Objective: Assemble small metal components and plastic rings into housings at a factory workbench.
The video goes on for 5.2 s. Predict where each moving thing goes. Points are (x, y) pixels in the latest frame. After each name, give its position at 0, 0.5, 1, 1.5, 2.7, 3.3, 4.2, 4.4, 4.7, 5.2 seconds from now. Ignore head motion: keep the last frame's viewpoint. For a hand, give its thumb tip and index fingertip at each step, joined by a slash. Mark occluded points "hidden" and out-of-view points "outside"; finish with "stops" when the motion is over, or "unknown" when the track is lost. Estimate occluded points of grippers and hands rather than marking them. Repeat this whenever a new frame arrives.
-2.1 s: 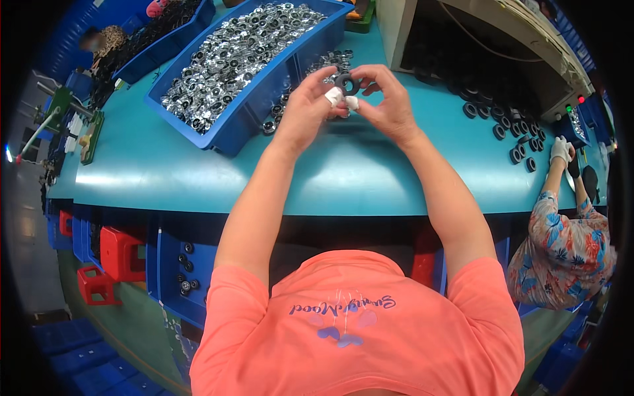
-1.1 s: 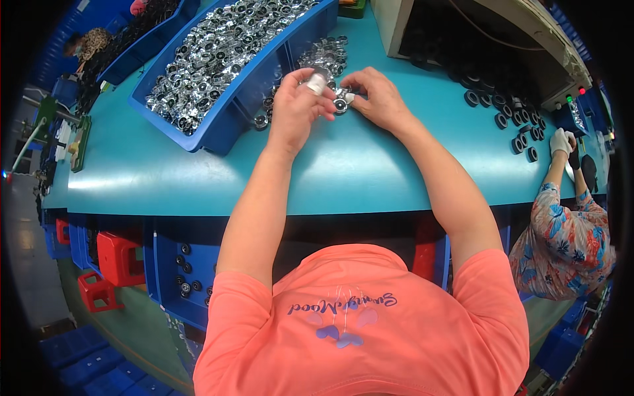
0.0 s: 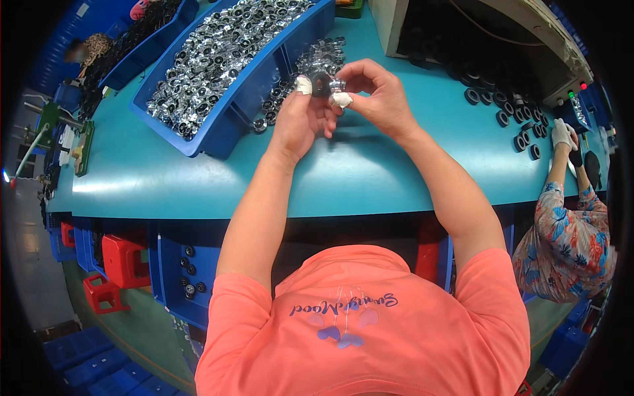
black rubber ring: (319, 84) (325, 91) (320, 85) (323, 88) (323, 88) (323, 88) (333, 93) (333, 93) (326, 88) (184, 247)
chrome wheel hub: (337, 86) (337, 90) (329, 86) (324, 90) (324, 90) (324, 91) (326, 88) (326, 88) (327, 87) (184, 246)
black rubber ring: hidden hidden hidden hidden hidden hidden hidden hidden (410, 57) (429, 65)
left hand: (302, 79)/(334, 88) (317, 83)/(338, 89) (326, 88)/(330, 78) (326, 87)/(332, 74) (324, 89)/(329, 74) (324, 90)/(327, 76) (337, 106)/(336, 77) (339, 106)/(336, 78) (340, 102)/(328, 79) (198, 246)/(176, 237)
right hand: (338, 98)/(340, 80) (339, 97)/(338, 84) (343, 97)/(331, 78) (337, 97)/(333, 81) (339, 93)/(332, 82) (339, 97)/(331, 84) (339, 93)/(333, 87) (339, 91)/(333, 86) (397, 64)/(401, 47) (422, 70)/(430, 60)

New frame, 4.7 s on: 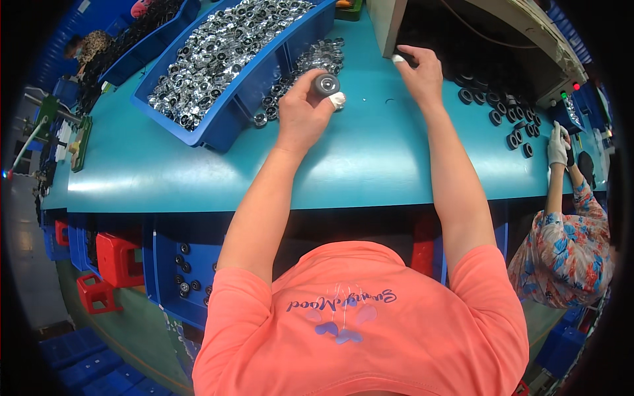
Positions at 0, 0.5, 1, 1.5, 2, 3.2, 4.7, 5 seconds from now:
black rubber ring: (326, 85) (181, 240) hidden hidden hidden hidden hidden hidden
chrome wheel hub: (327, 84) (181, 239) hidden hidden hidden hidden hidden hidden
black rubber ring: (407, 58) (425, 66) (350, 74) (326, 82) (309, 80) (322, 84) (326, 83) (330, 82)
chrome wheel hub: hidden hidden hidden hidden (340, 92) (332, 86) stops
left hand: (340, 98)/(328, 76) (195, 239)/(174, 229) (325, 132)/(316, 97) (342, 90)/(331, 72) (283, 70)/(324, 74) (307, 71)/(334, 80) (331, 84)/(335, 70) (334, 86)/(337, 74)
right hand: (394, 64)/(399, 48) (418, 71)/(426, 62) (358, 77)/(351, 65) (343, 88)/(343, 82) (340, 100)/(338, 85) (342, 89)/(331, 78) stops

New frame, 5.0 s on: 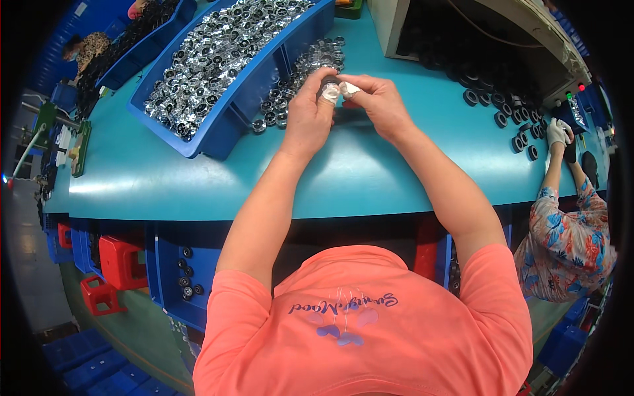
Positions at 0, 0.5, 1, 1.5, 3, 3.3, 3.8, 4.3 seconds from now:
left hand: (334, 89)/(338, 76) (328, 83)/(333, 74) (337, 98)/(337, 72) (336, 104)/(340, 77) (337, 97)/(334, 72) (340, 97)/(335, 73) (326, 90)/(331, 76) (332, 90)/(333, 72)

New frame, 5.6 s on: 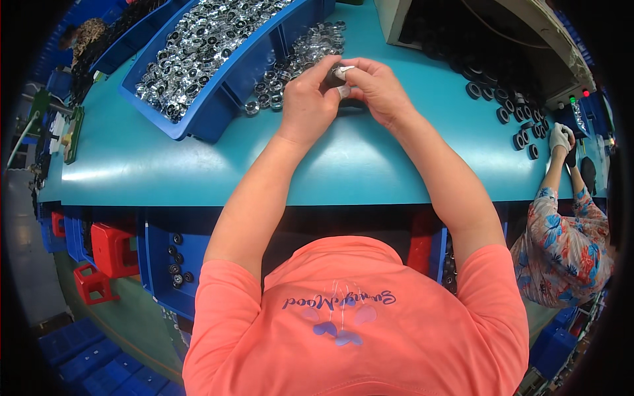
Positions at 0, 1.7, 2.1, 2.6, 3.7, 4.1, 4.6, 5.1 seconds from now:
black rubber ring: (336, 75) (337, 68) (335, 69) (336, 71) (323, 70) (168, 214) hidden hidden
chrome wheel hub: (339, 73) (338, 68) (336, 69) hidden (323, 69) (168, 210) hidden hidden
black rubber ring: hidden hidden hidden hidden hidden (430, 51) (401, 44) (320, 64)
left hand: (341, 88)/(339, 59) (343, 80)/(343, 58) (339, 77)/(339, 56) (346, 84)/(334, 57) (335, 79)/(321, 64) (181, 208)/(163, 201) (273, 122)/(273, 98) (301, 54)/(329, 47)
right hand: (343, 75)/(334, 67) (349, 75)/(341, 57) (348, 65)/(337, 70) (344, 67)/(336, 73) (390, 50)/(390, 41) (425, 60)/(437, 44) (392, 54)/(401, 31) (353, 62)/(347, 37)

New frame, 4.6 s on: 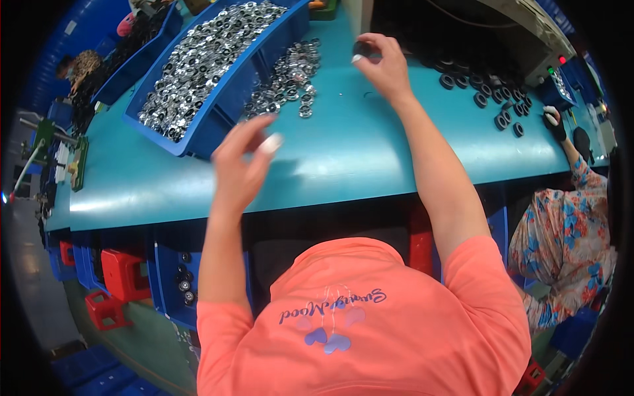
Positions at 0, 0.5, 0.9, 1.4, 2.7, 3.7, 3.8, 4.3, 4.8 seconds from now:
black rubber ring: (365, 50) (293, 81) (292, 81) (291, 80) (294, 80) (296, 83) (295, 83) (294, 84) (300, 83)
chrome wheel hub: hidden hidden hidden hidden (310, 78) (298, 84) (297, 84) (294, 86) (300, 85)
left hand: (256, 135)/(254, 116) (275, 74)/(299, 65) (270, 75)/(297, 64) (269, 74)/(296, 65) (281, 80)/(294, 66) (300, 83)/(301, 73) (299, 84)/(301, 74) (297, 82)/(300, 75) (300, 85)/(304, 74)
right hand: (357, 61)/(363, 38) (322, 74)/(315, 53) (314, 98)/(305, 80) (312, 99)/(309, 85) (313, 85)/(311, 70) (313, 83)/(308, 73) (312, 83)/(306, 73) (306, 92)/(300, 81) (309, 89)/(304, 76)

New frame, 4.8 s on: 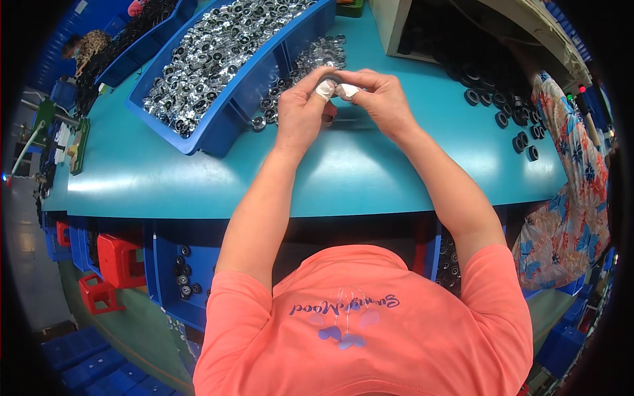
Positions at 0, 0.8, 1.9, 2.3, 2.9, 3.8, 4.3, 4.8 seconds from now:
left hand: (331, 86)/(335, 74) (326, 82)/(330, 72) (335, 100)/(339, 73) (344, 96)/(340, 67) (323, 82)/(335, 78) (322, 80)/(330, 95) (337, 89)/(336, 78) (345, 99)/(341, 70)
right hand: (339, 91)/(334, 76) (338, 96)/(331, 75) (342, 89)/(339, 81) (349, 81)/(338, 74) (341, 90)/(335, 68) (338, 90)/(334, 89) (342, 85)/(337, 96) (348, 73)/(337, 90)

